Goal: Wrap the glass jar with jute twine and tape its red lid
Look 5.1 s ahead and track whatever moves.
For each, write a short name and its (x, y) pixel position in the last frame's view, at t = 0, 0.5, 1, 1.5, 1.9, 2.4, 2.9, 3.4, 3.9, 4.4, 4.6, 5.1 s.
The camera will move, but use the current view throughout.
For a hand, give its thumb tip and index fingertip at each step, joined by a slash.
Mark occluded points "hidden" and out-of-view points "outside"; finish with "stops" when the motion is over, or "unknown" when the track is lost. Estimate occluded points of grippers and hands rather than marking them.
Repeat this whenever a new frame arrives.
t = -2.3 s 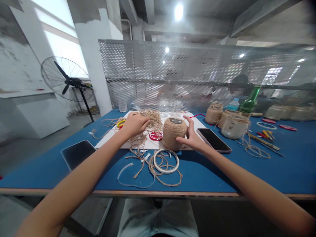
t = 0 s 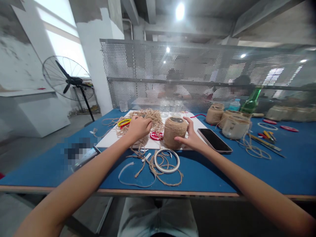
left hand: (151, 123)/(149, 126) (149, 121)/(148, 125) (144, 120)/(143, 125) (144, 123)/(142, 127) (146, 124)/(143, 128) (150, 123)/(146, 126) (151, 123)/(147, 126) (152, 123)/(147, 125) (152, 123)/(147, 125) (153, 124)/(148, 127) (153, 125)/(148, 127) (154, 125)/(153, 127)

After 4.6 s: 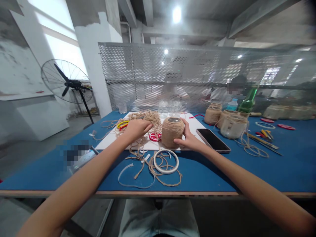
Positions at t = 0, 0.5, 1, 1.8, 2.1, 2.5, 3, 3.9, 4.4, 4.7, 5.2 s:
left hand: (152, 126)/(147, 128) (153, 126)/(152, 128) (147, 125)/(150, 127) (150, 124)/(150, 128) (153, 125)/(154, 128) (154, 123)/(154, 126) (155, 123)/(155, 126) (157, 124)/(157, 127) (158, 124)/(157, 128) stops

